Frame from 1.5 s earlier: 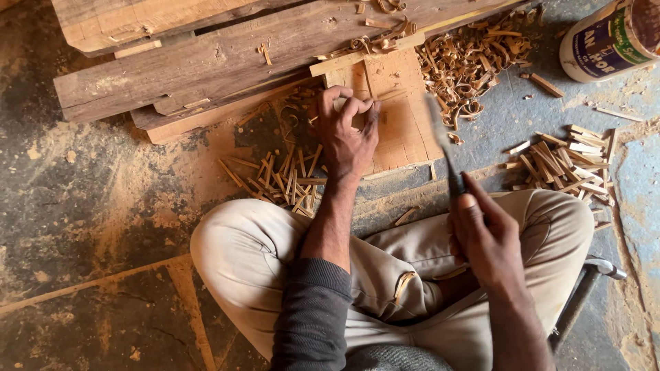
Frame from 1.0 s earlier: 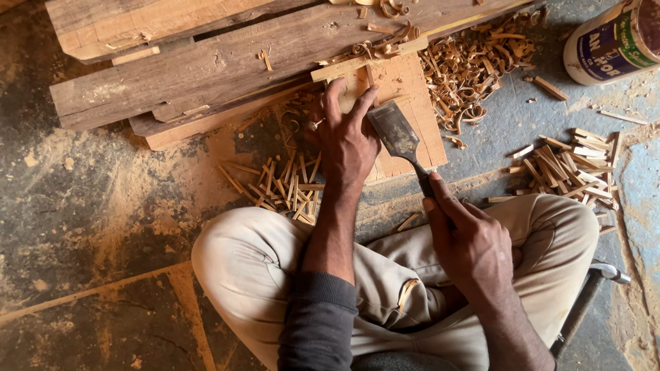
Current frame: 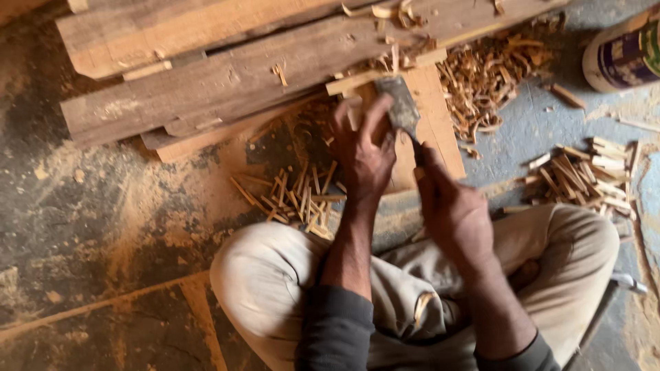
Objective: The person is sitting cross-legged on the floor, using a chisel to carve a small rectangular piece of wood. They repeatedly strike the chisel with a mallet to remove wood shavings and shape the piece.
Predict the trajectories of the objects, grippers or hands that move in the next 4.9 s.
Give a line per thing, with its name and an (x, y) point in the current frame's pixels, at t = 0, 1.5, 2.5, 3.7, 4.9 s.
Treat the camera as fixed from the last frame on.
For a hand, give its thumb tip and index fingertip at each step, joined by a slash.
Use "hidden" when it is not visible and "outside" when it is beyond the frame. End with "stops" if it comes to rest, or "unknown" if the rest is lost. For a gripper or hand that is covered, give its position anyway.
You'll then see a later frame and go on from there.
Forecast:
wide chisel with wooden handle: (415, 141) (449, 166) (427, 160) (458, 152) (435, 178)
left hand: (398, 127)/(385, 103) (338, 145)/(327, 137) (442, 119)/(437, 108) (386, 123)/(379, 107) (385, 126)/(385, 103)
right hand: (423, 170)/(428, 148) (446, 198)/(453, 167) (424, 193)/(427, 167) (459, 188)/(474, 159) (451, 223)/(456, 184)

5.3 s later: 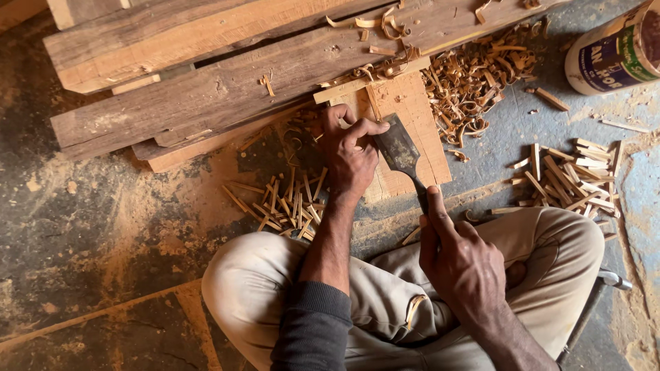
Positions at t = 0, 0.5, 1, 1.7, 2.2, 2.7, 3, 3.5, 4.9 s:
wide chisel with wooden handle: (417, 182) (415, 178) (409, 175) (468, 151) (470, 183) (459, 181) (428, 186) (421, 189) (397, 150)
left hand: (375, 134)/(380, 128) (377, 135)/(375, 123) (382, 136)/(375, 142) (387, 122)/(369, 125) (382, 121)/(363, 132) (380, 125)/(369, 102) (374, 135)/(370, 102) (377, 138)/(376, 108) (382, 134)/(385, 121)
right hand: (425, 225)/(435, 188) (422, 217)/(430, 179) (412, 214)/(424, 181) (484, 180)/(467, 162) (487, 216)/(480, 191) (467, 227)/(482, 194) (438, 228)/(449, 195) (429, 233)/(440, 198) (399, 186)/(411, 156)

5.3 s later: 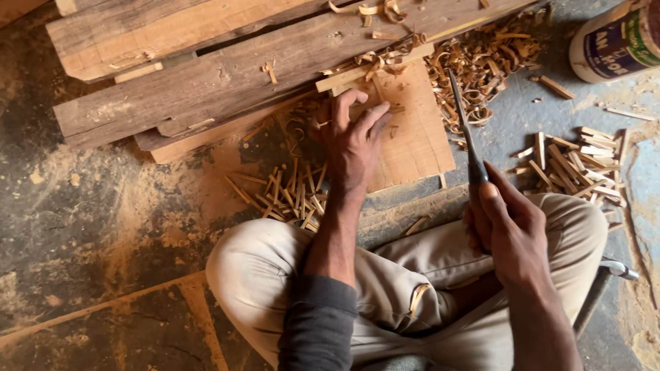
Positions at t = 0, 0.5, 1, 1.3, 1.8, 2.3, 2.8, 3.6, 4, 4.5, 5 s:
wide chisel with wooden handle: (472, 155) (447, 177) (434, 175) (425, 172) (424, 167) (411, 133) (490, 163) (471, 155) (459, 158) (444, 171) (431, 173)
left hand: (386, 120)/(381, 109) (383, 119)/(382, 94) (378, 131)/(388, 101) (379, 126)/(390, 111) (383, 122)/(388, 102) (390, 117)/(391, 108) (381, 106)/(369, 105) (384, 105)/(377, 94) (379, 114)/(373, 118) (379, 117)/(375, 89) (375, 131)/(379, 92)
right hand: (488, 189)/(481, 164) (460, 223)/(472, 189) (442, 215)/(448, 183) (429, 209)/(440, 174) (426, 204)/(434, 171) (411, 169)/(419, 139) (502, 181)/(483, 170) (482, 185)/(472, 158) (470, 189)/(464, 163) (460, 211)/(465, 179) (446, 210)/(454, 179)

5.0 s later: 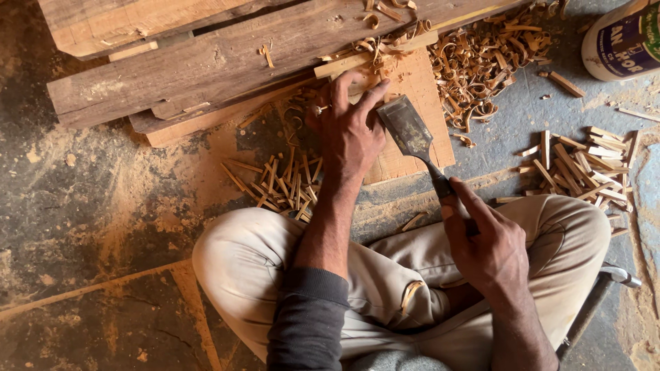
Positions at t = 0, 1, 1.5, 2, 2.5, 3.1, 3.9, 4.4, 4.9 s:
wide chisel with wooden handle: (432, 168) (410, 129) (490, 157) (468, 181) (473, 154) (445, 148) (530, 135) (567, 148) (508, 169)
small wooden stick: hidden hidden (385, 82) (383, 75) (371, 70) (324, 150) hidden hidden hidden
left hand: (378, 124)/(383, 83) (391, 114)/(392, 92) (395, 109)/(379, 112) (394, 110)/(382, 87) (361, 85)/(356, 71) (311, 129)/(311, 126) (391, 47)/(367, 11) (547, 83)/(542, 69) (515, 139)/(522, 134)
right hand: (446, 207)/(456, 175) (411, 167)/(423, 140) (513, 189)/(493, 175) (482, 224)/(496, 195) (488, 192)/(485, 169) (464, 179)/(453, 159) (534, 173)/(521, 144) (572, 197)/(553, 159) (541, 210)/(496, 174)

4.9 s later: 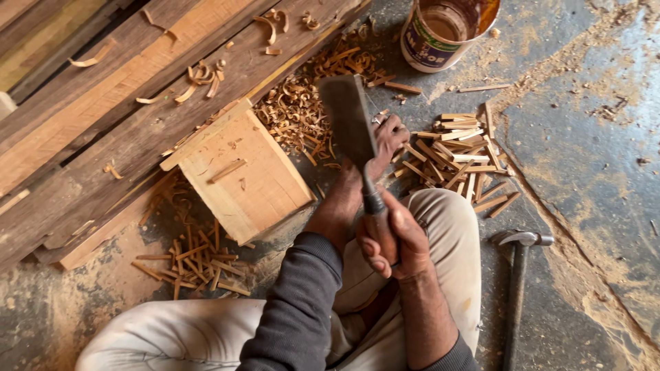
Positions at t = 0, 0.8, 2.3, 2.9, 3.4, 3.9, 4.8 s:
wide chisel with wooden handle: (368, 183) (384, 160) (352, 175) (345, 180) (327, 192) (300, 207) (292, 206)
small wooden stick: hidden (232, 146) (237, 143) (234, 145) (241, 141) (242, 143) (253, 143)
left hand: (401, 141)/(406, 135) (194, 150)/(213, 123) (257, 165)/(246, 161) (256, 163)/(243, 156) (246, 163)/(249, 156) (260, 167)/(248, 160) (272, 166)/(263, 177)
right hand: (402, 213)/(367, 189) (409, 192)/(380, 170) (379, 201)/(358, 179) (369, 208)/(355, 180) (351, 228)/(351, 196) (325, 241)/(318, 210) (307, 243)/(301, 209)

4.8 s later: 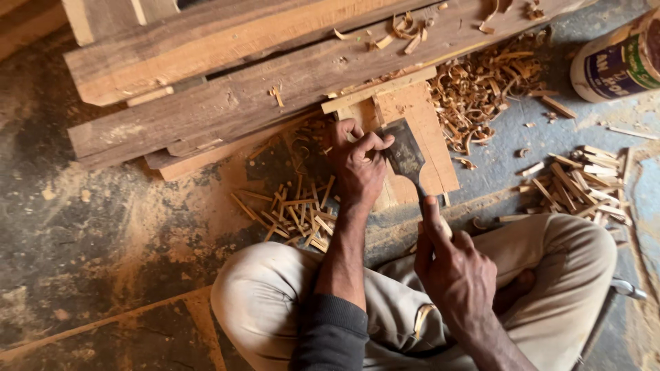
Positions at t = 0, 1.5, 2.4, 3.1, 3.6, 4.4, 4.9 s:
wide chisel with wooden handle: (419, 189) (411, 160) (404, 156) (476, 148) (473, 154) (434, 194) (422, 199)
left hand: (388, 141)/(379, 149) (382, 138)/(365, 128) (384, 137)/(364, 126) (382, 131)/(370, 127) (383, 133)/(367, 143) (375, 144)/(375, 115) (393, 142)/(387, 130)
right hand: (423, 229)/(430, 195) (410, 196)/(419, 165) (401, 188)/(412, 154) (496, 186)/(477, 160) (491, 190)/(476, 163) (449, 236)/(458, 210) (428, 244)/(437, 212)

